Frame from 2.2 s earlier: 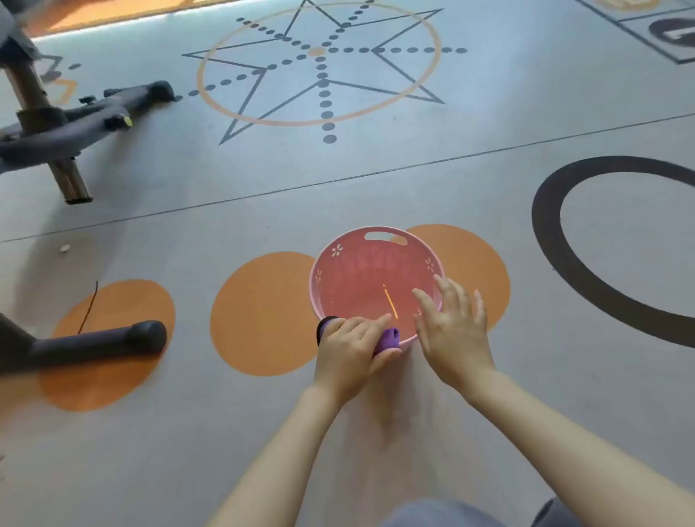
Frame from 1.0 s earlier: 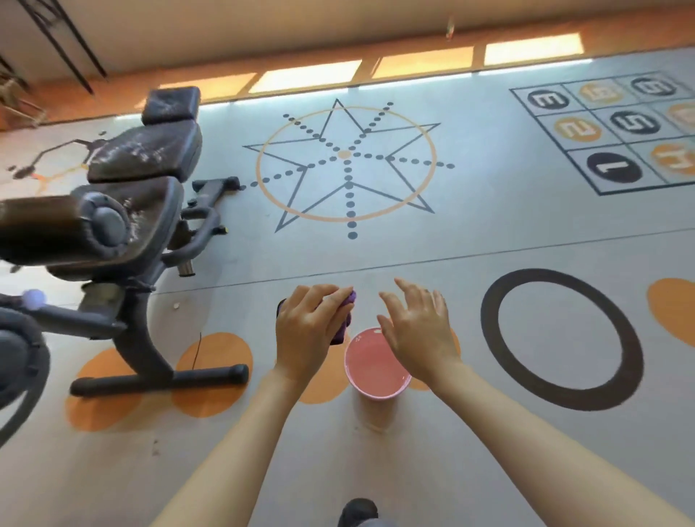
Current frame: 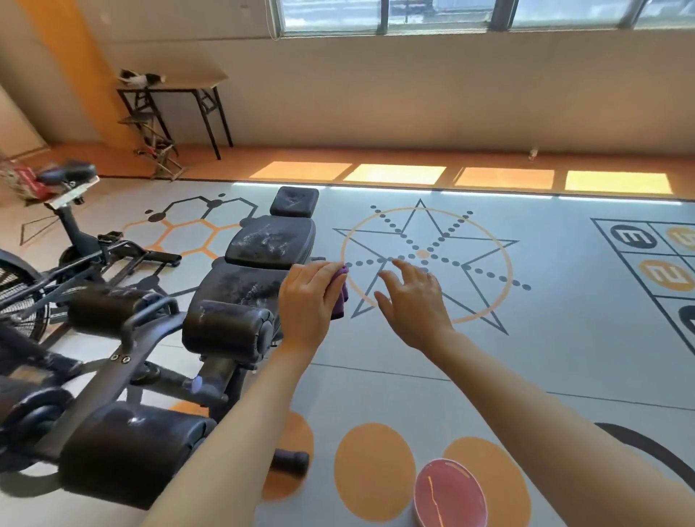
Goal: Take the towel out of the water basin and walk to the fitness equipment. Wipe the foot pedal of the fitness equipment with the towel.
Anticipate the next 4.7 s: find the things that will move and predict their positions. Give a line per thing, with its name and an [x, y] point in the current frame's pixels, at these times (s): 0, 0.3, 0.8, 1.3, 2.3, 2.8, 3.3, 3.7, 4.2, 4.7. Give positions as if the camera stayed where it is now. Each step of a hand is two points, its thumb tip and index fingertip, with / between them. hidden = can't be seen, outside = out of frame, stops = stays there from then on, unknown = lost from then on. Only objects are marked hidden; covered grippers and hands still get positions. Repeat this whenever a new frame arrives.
purple towel: [333, 291] [326, 229] [318, 153] [300, 135] [296, 167] [287, 191] [285, 205] stops
left hand: [342, 274]/[337, 262] [332, 215]/[328, 209] [318, 138]/[313, 140] [298, 125]/[296, 128] [291, 163]/[289, 166] [282, 186]/[279, 189] [287, 199]/[279, 200] stops
right hand: [381, 296]/[388, 276] [358, 235]/[360, 221] [339, 162]/[339, 155] [318, 138]/[318, 133] [307, 171]/[301, 168] [293, 194]/[287, 190] [293, 199]/[285, 195] stops

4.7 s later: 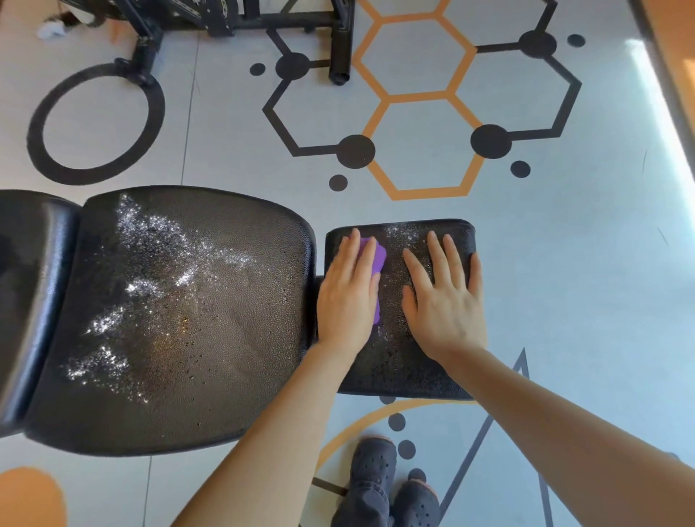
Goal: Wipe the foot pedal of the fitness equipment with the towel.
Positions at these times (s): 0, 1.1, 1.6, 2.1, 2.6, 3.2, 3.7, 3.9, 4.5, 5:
purple towel: [371, 269] [353, 265] [367, 250] [370, 300] [378, 273] [389, 245] [378, 305] [379, 296] [374, 314] [361, 352]
left hand: [373, 273]/[368, 245] [355, 275]/[353, 249] [365, 260]/[368, 231] [376, 308]/[374, 279] [382, 288]/[383, 262] [390, 257]/[393, 228] [381, 319]/[385, 289] [380, 313]/[384, 284] [376, 319]/[381, 292] [363, 361]/[364, 329]
right hand: [411, 286]/[415, 249] [404, 285]/[414, 250] [403, 284]/[414, 248] [406, 285]/[416, 252] [412, 291]/[421, 257] [414, 292]/[420, 259] [416, 320]/[422, 283] stops

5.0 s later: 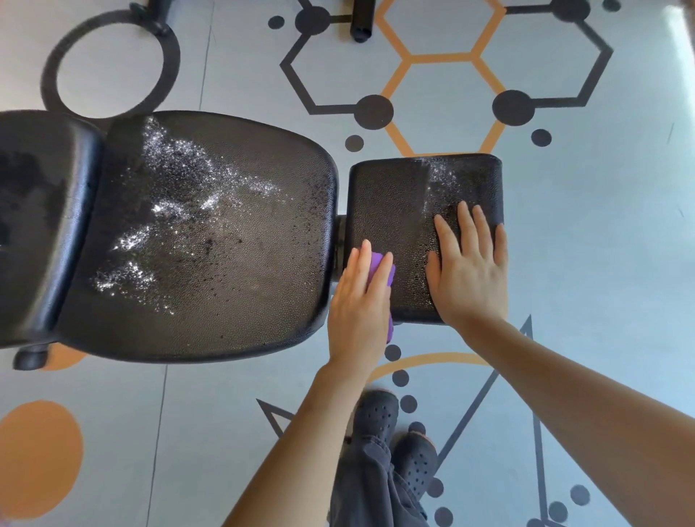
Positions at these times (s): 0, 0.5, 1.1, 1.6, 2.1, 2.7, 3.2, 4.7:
purple towel: [381, 280] [374, 244] [382, 212] [392, 245] [388, 241] [426, 195] [432, 209] [454, 211]
left hand: [383, 288]/[385, 259] [376, 247]/[375, 222] [381, 215]/[380, 188] [383, 239]/[375, 211] [353, 229]/[349, 205] [382, 217]/[382, 191] stops
right hand: [438, 249]/[447, 215] [438, 248]/[447, 215] [438, 249]/[445, 216] [434, 248]/[444, 217] [393, 265]/[397, 237] [425, 198]/[428, 163] [413, 228]/[434, 189] [439, 220]/[465, 185]

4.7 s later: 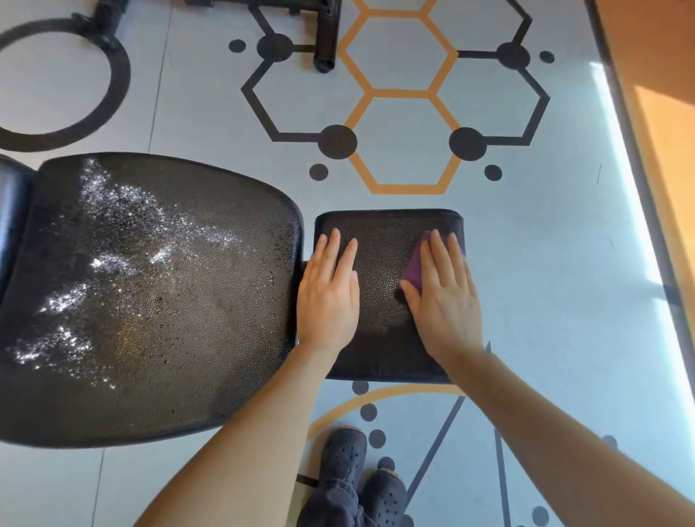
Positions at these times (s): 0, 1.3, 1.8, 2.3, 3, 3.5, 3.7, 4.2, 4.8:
purple towel: [420, 266] [436, 305] [414, 279] [409, 326] [393, 337] [404, 328] [405, 322] [377, 260] [371, 207]
left hand: [349, 270]/[350, 243] [350, 279]/[348, 250] [345, 311]/[343, 278] [346, 312]/[344, 279] [346, 312]/[344, 280] [347, 313]/[344, 279] [351, 314]/[344, 275] [332, 288]/[312, 250] [353, 272]/[319, 266]
right hand: [407, 276]/[430, 241] [428, 324]/[442, 288] [407, 293]/[418, 257] [392, 339]/[410, 299] [378, 351]/[394, 310] [392, 349]/[404, 309] [400, 331]/[405, 300] [375, 257]/[375, 241] [377, 217]/[353, 194]

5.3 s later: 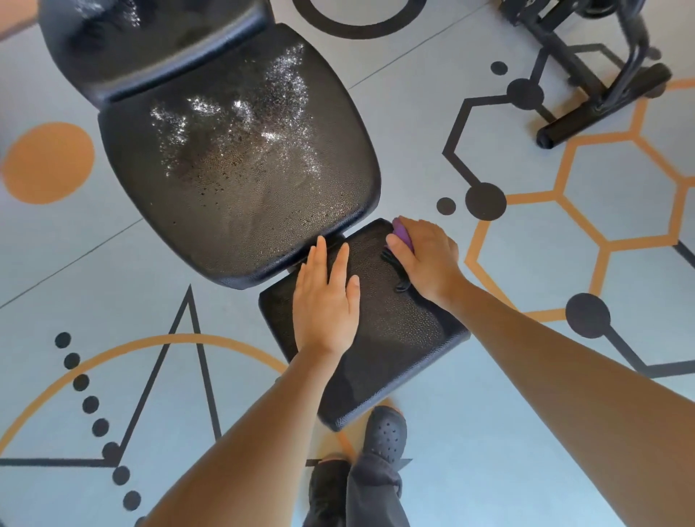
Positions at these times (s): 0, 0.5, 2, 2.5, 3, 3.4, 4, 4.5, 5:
purple towel: [402, 237] [407, 249] [453, 311] [351, 290] [379, 296] [362, 303] [283, 301] [256, 295] [268, 323]
left hand: [349, 277]/[338, 249] [352, 275]/[340, 250] [351, 300]/[344, 272] [308, 334]/[302, 302] [387, 303]/[365, 270] [361, 328]/[362, 295] [287, 312]/[286, 289] [268, 304]/[246, 282] [273, 331]/[254, 310]
right hand: [389, 235]/[394, 243] [397, 257]/[398, 225] [437, 312]/[438, 284] [345, 304]/[346, 265] [407, 287]/[402, 265] [407, 290]/[403, 266] [324, 293]/[318, 271] [309, 322]/[297, 297] [315, 325]/[304, 301]

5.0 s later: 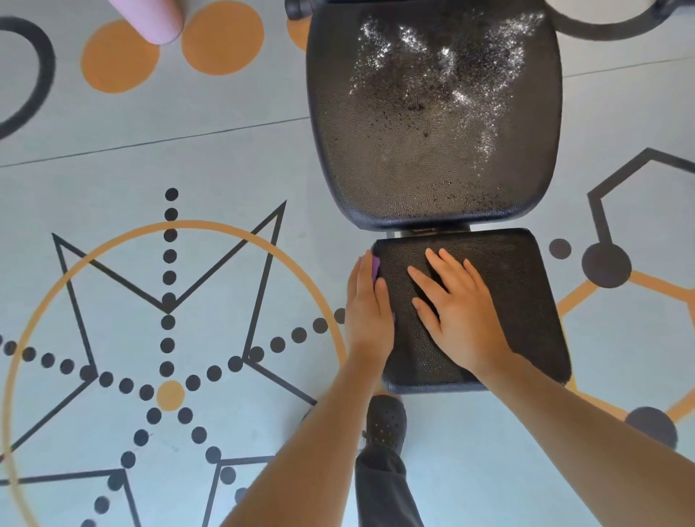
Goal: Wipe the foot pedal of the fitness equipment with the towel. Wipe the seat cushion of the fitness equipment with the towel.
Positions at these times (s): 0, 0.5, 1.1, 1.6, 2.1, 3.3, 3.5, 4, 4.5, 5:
purple towel: [374, 271] [376, 299] [376, 327] [374, 303] [343, 174] [352, 14] [357, 29] [365, 9] [372, 14] [376, 20]
left hand: [375, 279]/[366, 253] [391, 308]/[370, 275] [391, 338]/[370, 305] [390, 315]/[370, 283] [348, 184]/[335, 154] [355, 33]/[349, 6] [359, 55]/[354, 27] [374, 24]/[369, 1] [377, 30]/[373, 8] [380, 38]/[379, 14]
right hand: [418, 295]/[415, 268] [425, 303]/[421, 274] [425, 303]/[420, 274] [423, 303]/[419, 276] [427, 220]/[427, 183] [417, 67]/[427, 41] [416, 68]/[426, 41] [417, 58]/[425, 39] stops

